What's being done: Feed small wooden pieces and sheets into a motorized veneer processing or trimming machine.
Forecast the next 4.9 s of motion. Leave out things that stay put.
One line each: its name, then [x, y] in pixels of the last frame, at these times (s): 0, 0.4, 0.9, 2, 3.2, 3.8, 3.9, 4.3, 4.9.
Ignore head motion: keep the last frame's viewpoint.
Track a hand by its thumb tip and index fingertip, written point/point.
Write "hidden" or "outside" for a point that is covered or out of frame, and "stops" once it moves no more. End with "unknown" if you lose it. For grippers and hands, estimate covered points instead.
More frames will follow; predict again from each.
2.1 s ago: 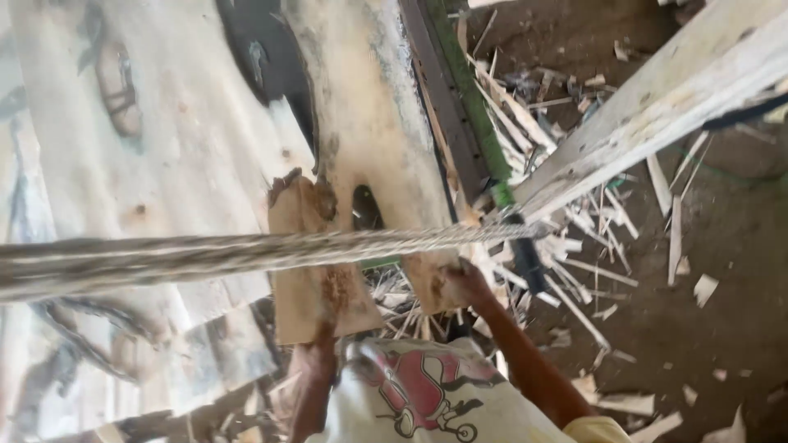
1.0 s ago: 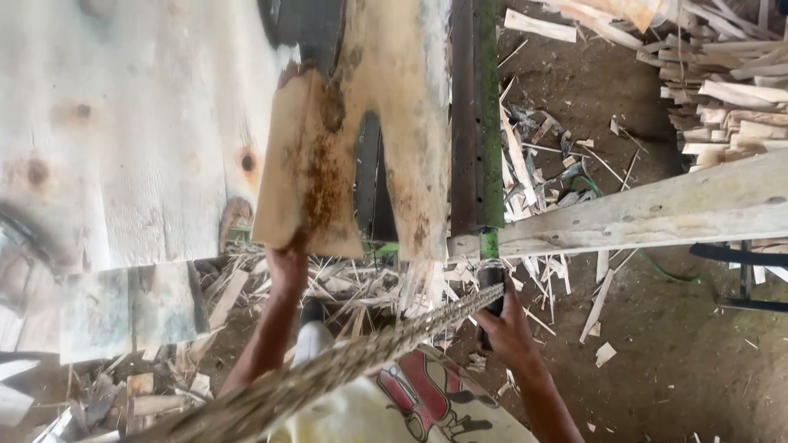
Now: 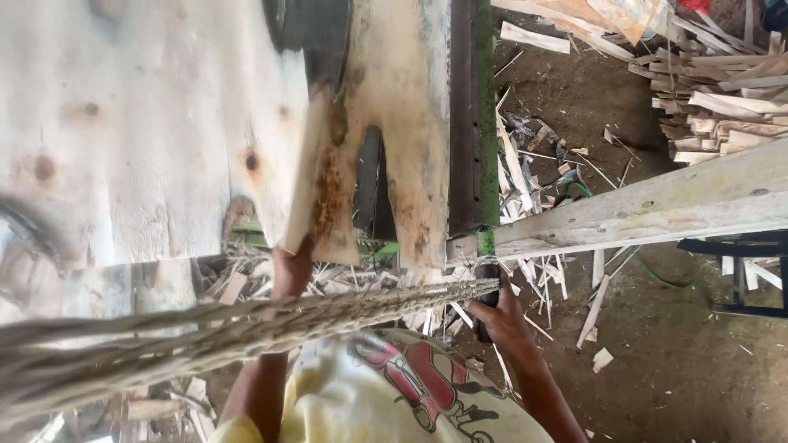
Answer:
brown-stained veneer sheet: [366, 117] [365, 116] [361, 126] [348, 117] [329, 142] [363, 172] [360, 173] [356, 164] [359, 133]
green cutter blade lever with black handle: [483, 135] [481, 124] [494, 129] [472, 153] [488, 141] [488, 141] [488, 141] [488, 141] [469, 144]
left hand: [314, 238]/[310, 231] [309, 247]/[306, 238] [297, 239]/[294, 232] [284, 227]/[279, 218] [390, 168]/[373, 133] [283, 246]/[239, 225] [256, 278]/[222, 267] [263, 294]/[258, 286] [255, 251]/[250, 229]
right hand: [468, 304]/[488, 267] [464, 292]/[481, 256] [479, 292]/[493, 252] [458, 296]/[470, 264] [362, 285]/[369, 273] [420, 304]/[425, 290] [421, 309]/[424, 289] [421, 296]/[423, 288] [478, 265]/[457, 260]

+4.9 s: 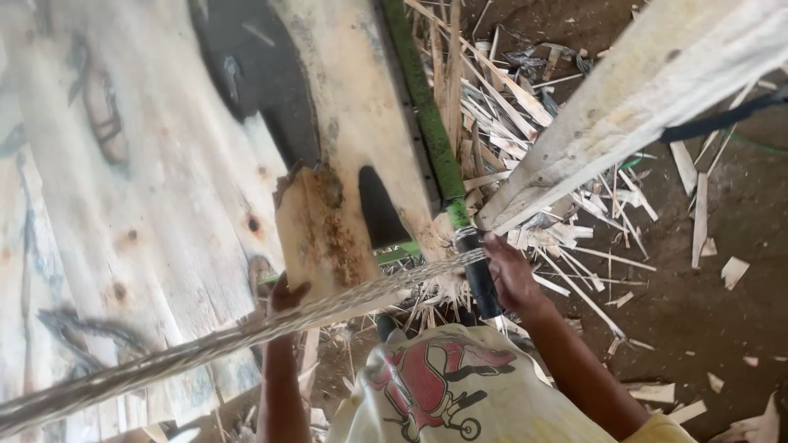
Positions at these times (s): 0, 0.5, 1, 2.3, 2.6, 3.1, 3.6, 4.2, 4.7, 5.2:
brown-stained veneer sheet: [351, 154] [314, 138] [323, 138] [319, 135] [326, 136] [336, 141] [336, 148] [351, 148] [353, 136] [343, 150]
green cutter blade lever with black handle: [427, 123] [404, 123] [411, 122] [413, 134] [415, 132] [415, 133] [410, 130] [414, 114] [410, 119] [414, 121]
left hand: [304, 290]/[296, 273] [272, 258]/[264, 243] [279, 267]/[269, 250] [286, 249]/[275, 234] [290, 250]/[282, 237] [298, 251]/[292, 239] [312, 246]/[301, 228] [322, 262]/[312, 236] [320, 241]/[309, 218] [319, 242]/[314, 224]
right hand: [489, 237]/[477, 236] [425, 279]/[436, 232] [430, 279]/[445, 229] [432, 277]/[451, 235] [431, 277]/[451, 235] [438, 280]/[455, 240] [460, 274]/[466, 253] [454, 275]/[463, 249] [444, 281]/[455, 246] [439, 278]/[454, 239]

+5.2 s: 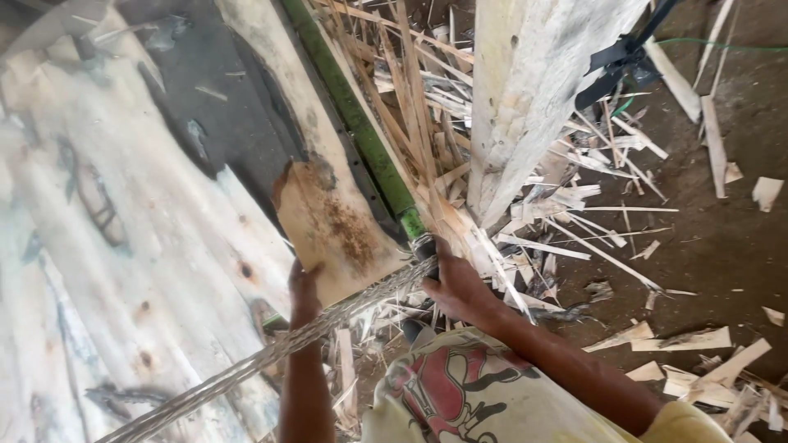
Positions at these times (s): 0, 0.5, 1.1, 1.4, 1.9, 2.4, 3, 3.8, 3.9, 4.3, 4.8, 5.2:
brown-stained veneer sheet: [323, 172] [329, 166] [326, 163] [329, 174] [364, 200] [354, 201] [357, 179] [355, 200] [356, 201] [362, 190] [352, 242] [327, 243]
green cutter blade lever with black handle: [363, 135] [366, 137] [382, 123] [369, 124] [376, 140] [361, 133] [386, 124] [395, 147] [393, 143] [389, 145] [366, 137] [366, 137]
left hand: [320, 264]/[313, 248] [325, 260]/[314, 244] [339, 250]/[325, 230] [342, 271]/[327, 247] [369, 302]/[356, 277] [364, 294]/[354, 274] [361, 282]/[349, 262] [376, 280]/[366, 259] [373, 277]/[361, 256] [373, 269]/[361, 248] [357, 336]/[357, 321] [315, 329]/[316, 321]
right hand: [427, 279]/[435, 237] [433, 275]/[440, 239] [462, 270]/[465, 245] [452, 279]/[450, 250] [441, 291]/[443, 259] [429, 290]/[436, 248] [441, 280]/[440, 254] [462, 275]/[466, 252] [455, 276]/[462, 255] [446, 272]/[451, 246] [442, 273]/[432, 281] [405, 288]/[401, 287]

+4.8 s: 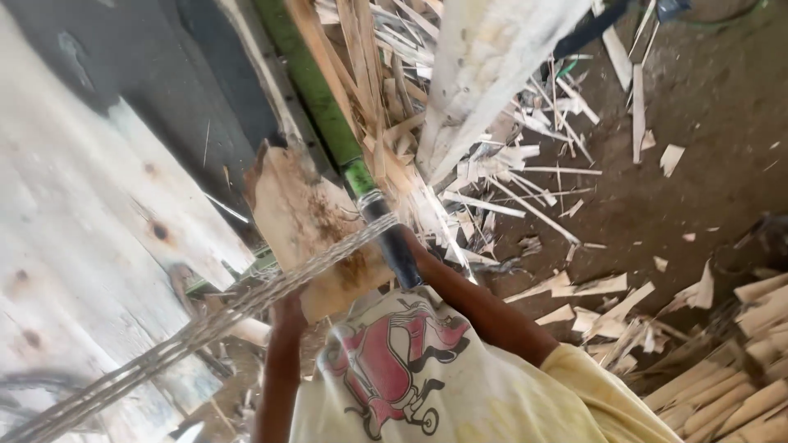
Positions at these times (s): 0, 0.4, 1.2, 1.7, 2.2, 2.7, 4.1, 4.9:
brown-stained veneer sheet: [302, 191] [272, 190] [289, 146] [272, 161] [264, 153] [271, 148] [240, 142] [240, 142]
short veneer offcut: hidden hidden hidden hidden [418, 99] [445, 107] hidden hidden
bunch of cut veneer strips: [339, 62] [339, 62] [339, 62] [339, 62] [339, 62] [339, 62] [357, 77] [363, 97]
left hand: [306, 290]/[306, 274] [260, 283]/[261, 275] [296, 238]/[294, 232] [281, 238]/[279, 234] [264, 243]/[260, 243] [301, 210]/[259, 197] [319, 164]/[282, 158] [314, 157]/[291, 149]
right hand: [396, 227]/[385, 235] [360, 241]/[355, 240] [353, 182]/[352, 180] [389, 167]/[388, 168] [405, 175]/[407, 174] [421, 165]/[416, 170] [380, 171]/[378, 173] [375, 164]/[383, 155]

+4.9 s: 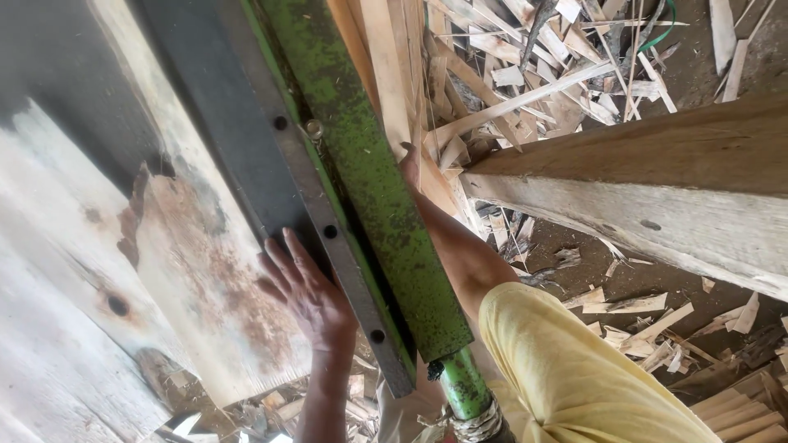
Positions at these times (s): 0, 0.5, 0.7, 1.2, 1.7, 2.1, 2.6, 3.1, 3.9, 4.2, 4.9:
brown-stained veneer sheet: [197, 234] [197, 234] [197, 234] [197, 234] [197, 234] [197, 234] [196, 269] outside stops
bunch of cut veneer strips: [384, 68] [384, 62] [377, 66] [392, 76] [385, 39] outside hidden hidden outside stops
long pale veneer strip: hidden hidden hidden hidden hidden hidden hidden hidden [138, 183] [127, 173] [159, 174]
left hand: [323, 265]/[283, 228] [348, 274]/[281, 244] [325, 264]/[280, 242] [330, 287]/[289, 237] [336, 262]/[288, 238] [351, 257]/[293, 234] [263, 305]/[244, 303] [196, 409]/[168, 418] [276, 267]/[248, 259] [294, 250]/[265, 247] [227, 220]/[231, 193]
right hand: [393, 154]/[405, 139] [412, 136]/[413, 148] [393, 156]/[407, 147] [406, 151]/[406, 156] [413, 148]/[416, 155] [489, 209]/[488, 199] [626, 330]/[709, 229] outside/[52, 180] [524, 333]/[517, 312] [380, 344]/[374, 304] [451, 314]/[439, 302]

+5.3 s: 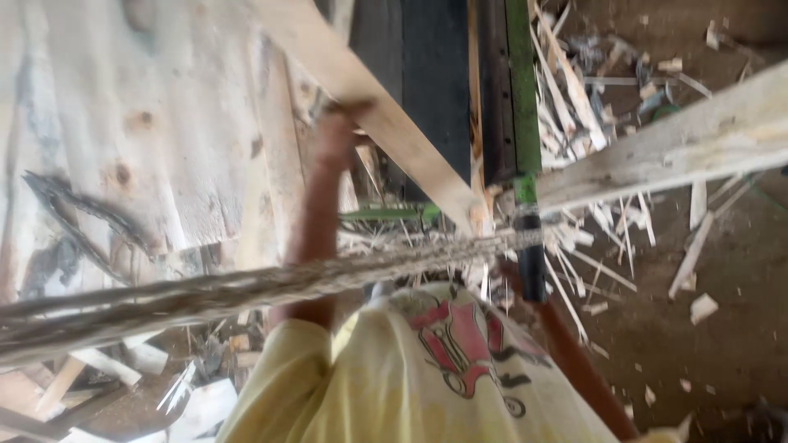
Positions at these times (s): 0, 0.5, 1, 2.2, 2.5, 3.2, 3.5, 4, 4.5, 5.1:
green cutter blade lever with black handle: [520, 105] [517, 108] [548, 89] [518, 115] [515, 112] [511, 116] [512, 109] [501, 96] [522, 107] [522, 107]
long pale veneer strip: [351, 89] [283, 127] [308, 123] [346, 164] [347, 120] [342, 113] [223, 123] [209, 149] stops
long tan veneer strip: [328, 64] [328, 64] [328, 64] [328, 64] [328, 64] [328, 64] [328, 64] [301, 74] [330, 115] [361, 115]
left hand: [372, 109]/[372, 103] [349, 125]/[350, 124] [370, 117]/[370, 118] [324, 159]/[331, 158] [352, 105]/[358, 108] [329, 112]/[330, 107] [227, 138]/[211, 135] [385, 170]/[374, 182] [444, 263]/[446, 265] [365, 120]/[365, 117]
right hand: [501, 266]/[501, 258] [515, 241]/[514, 206] [549, 234]/[557, 228] [513, 256]/[519, 238] [515, 247]/[523, 229] [517, 261]/[523, 243] [521, 250]/[529, 241] [518, 256]/[520, 244] [448, 254]/[442, 261] [470, 249]/[463, 252]

